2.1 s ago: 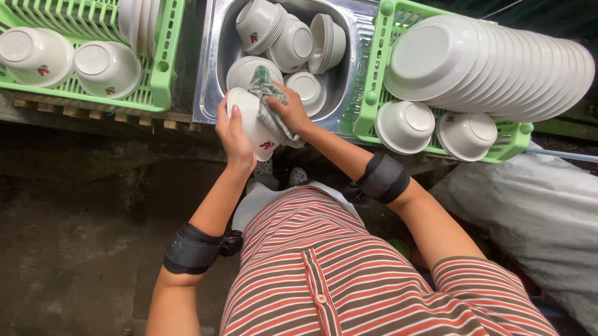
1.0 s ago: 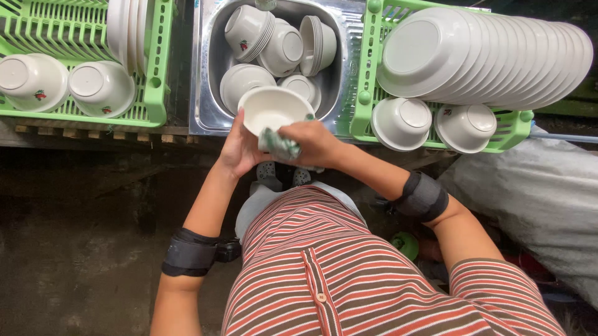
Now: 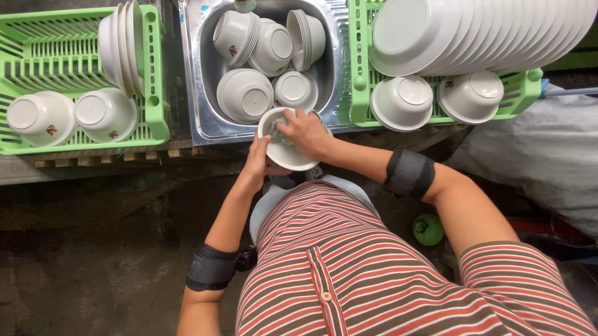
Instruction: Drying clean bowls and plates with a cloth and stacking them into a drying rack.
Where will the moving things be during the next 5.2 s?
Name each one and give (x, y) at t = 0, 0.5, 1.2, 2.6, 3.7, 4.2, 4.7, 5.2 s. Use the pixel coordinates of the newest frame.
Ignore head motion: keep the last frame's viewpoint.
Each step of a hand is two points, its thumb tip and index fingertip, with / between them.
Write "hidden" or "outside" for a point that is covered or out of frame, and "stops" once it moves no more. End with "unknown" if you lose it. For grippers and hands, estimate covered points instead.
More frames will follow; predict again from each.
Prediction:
white bowl with red motif: (288, 139) (282, 149) (262, 131) (319, 180) (455, 215) (480, 97) (455, 68) (452, 66)
green and white checked cloth: (288, 136) (287, 162) (308, 109) (280, 97) stops
left hand: (268, 135)/(272, 122) (259, 135)/(266, 130) (227, 129)/(246, 124) (287, 177)/(298, 170) (416, 201)/(420, 199) (464, 111)/(439, 76) (436, 108)/(430, 57) (438, 105)/(423, 60)
right hand: (296, 139)/(280, 125) (304, 165)/(286, 155) (307, 121)/(307, 91) (346, 165)/(337, 151) (497, 206)/(478, 192) (509, 100)/(505, 85) (473, 75)/(466, 59) (476, 67)/(466, 53)

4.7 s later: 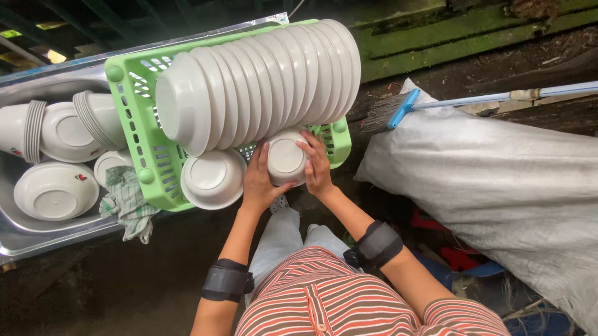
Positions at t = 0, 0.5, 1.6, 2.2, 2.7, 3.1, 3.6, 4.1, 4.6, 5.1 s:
white bowl with red motif: (288, 157) (290, 154) (287, 151) (286, 149) (279, 148) (265, 157) (302, 185) stops
left hand: (295, 185)/(267, 143) (302, 177)/(267, 142) (298, 173)/(263, 140) (297, 171)/(264, 139) (286, 168)/(254, 141) (274, 194)/(247, 181) (258, 300)/(234, 297) outside outside outside
right hand: (307, 160)/(299, 143) (312, 149)/(303, 132) (308, 151)/(301, 132) (308, 149)/(301, 130) (301, 148)/(294, 128) (290, 162)/(287, 137) (277, 218)/(264, 208) outside outside outside

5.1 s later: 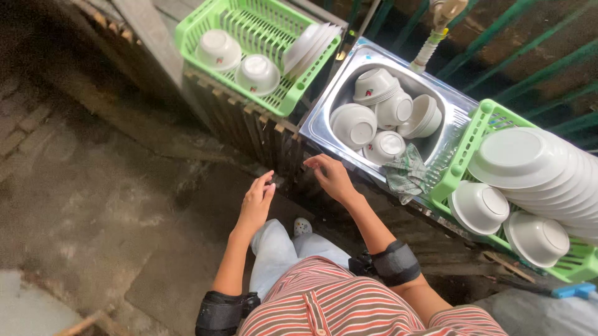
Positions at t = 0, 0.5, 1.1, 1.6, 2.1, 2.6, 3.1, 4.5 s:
green and white checked cloth: (406, 174) (406, 174) (406, 174) (412, 170) (408, 178) (400, 163) (403, 153) (402, 174)
white bowl with red motif: (354, 126) (354, 126) (354, 126) (354, 126) (379, 125) (389, 137) (382, 128) (352, 119)
white bowl with red motif: hidden hidden hidden hidden hidden (488, 102) (479, 108) (416, 143)
left hand: (273, 184)/(272, 171) (297, 133)/(304, 126) (354, 146)/(359, 137) (361, 148)/(386, 123) (382, 144)/(391, 105) (392, 150)/(398, 111) (387, 132)/(389, 108) (347, 112)/(353, 110)
right hand: (316, 171)/(307, 163) (356, 156)/(354, 148) (396, 179)/(397, 171) (390, 183)/(408, 159) (404, 175)/(418, 163) (409, 140)/(398, 139) (400, 143)/(403, 133) (406, 160)/(415, 168)

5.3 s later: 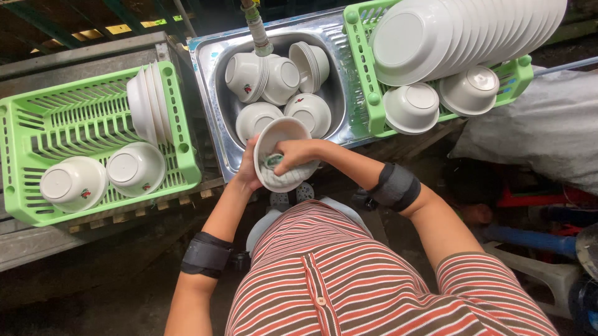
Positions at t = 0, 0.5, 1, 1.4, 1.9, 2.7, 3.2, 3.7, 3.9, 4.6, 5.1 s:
green and white checked cloth: (285, 170) (282, 174) (283, 165) (326, 148) (310, 131) (276, 92) (282, 145) (287, 138) (284, 151) (294, 143) (287, 149)
white bowl with red motif: (285, 154) (284, 155) (291, 155) (299, 153) (295, 145) (292, 154) (298, 164) (274, 134) (278, 129) (303, 177) (295, 173)
left hand: (254, 134)/(279, 134) (256, 136)/(283, 137) (265, 139)/(292, 141) (288, 140)/(272, 124) (280, 140)/(282, 131) (274, 158)/(271, 135) (278, 146)/(279, 141) (251, 128)/(252, 113) (254, 129)/(253, 117) (284, 161)/(289, 151) (283, 155)/(276, 126)
right hand: (280, 174)/(276, 161) (272, 172)/(273, 173) (277, 164)/(266, 150) (283, 162)/(286, 149) (296, 139)/(294, 132) (280, 125)/(278, 103) (280, 143)/(277, 132) (288, 131)/(287, 130) (288, 142)/(284, 137) (294, 149)/(281, 137) (284, 153)/(280, 138)

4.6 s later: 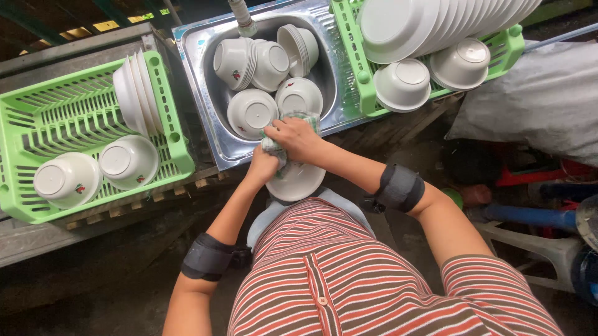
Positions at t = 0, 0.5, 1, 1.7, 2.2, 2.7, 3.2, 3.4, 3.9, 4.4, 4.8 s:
green and white checked cloth: (283, 138) (276, 145) (278, 137) (286, 156) (292, 147) (284, 134) (282, 153) (291, 155) (283, 134) (269, 146) (292, 130)
white bowl with red motif: (295, 172) (287, 168) (280, 159) (278, 139) (284, 158) (280, 150) (273, 130) (275, 145) (293, 168) (256, 119) (269, 138)
left hand: (276, 157)/(280, 146) (274, 151)/(265, 122) (255, 153)/(253, 120) (270, 156)/(246, 139) (270, 156)/(270, 132) (263, 149)/(248, 114) (266, 153)/(241, 136) (262, 146)/(254, 121) (278, 156)/(277, 133) (253, 150)/(227, 122) (246, 137)/(246, 128)
right hand: (284, 144)/(269, 132) (273, 149)/(268, 134) (272, 137)/(282, 122) (285, 149)/(285, 150) (287, 144)/(292, 133) (280, 130)/(287, 122) (281, 148)/(278, 145) (285, 147)/(285, 138) (277, 151)/(267, 139) (271, 141)/(267, 136) (296, 123)/(297, 110)

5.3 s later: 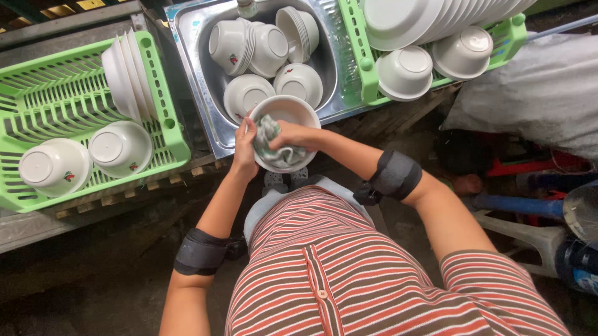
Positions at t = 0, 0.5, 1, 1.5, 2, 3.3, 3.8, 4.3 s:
green and white checked cloth: (276, 145) (276, 124) (283, 135) (236, 192) (170, 144) (237, 121) stops
white bowl with red motif: (284, 133) (287, 137) (274, 147) (242, 168) (180, 202) (362, 233) (420, 231) (453, 189)
left hand: (246, 118)/(260, 110) (252, 123)/(263, 116) (253, 137)/(254, 127) (203, 159)/(221, 153) (142, 208)/(152, 199) (360, 213)/(363, 204) (426, 211)/(425, 202) (450, 169)/(448, 159)
right hand: (269, 149)/(263, 144) (274, 140)/(271, 128) (281, 150)/(275, 141) (254, 187)/(241, 186) (194, 136)/(189, 115) (382, 242)/(382, 228) (442, 237)/(439, 226) (481, 192)/(472, 179)

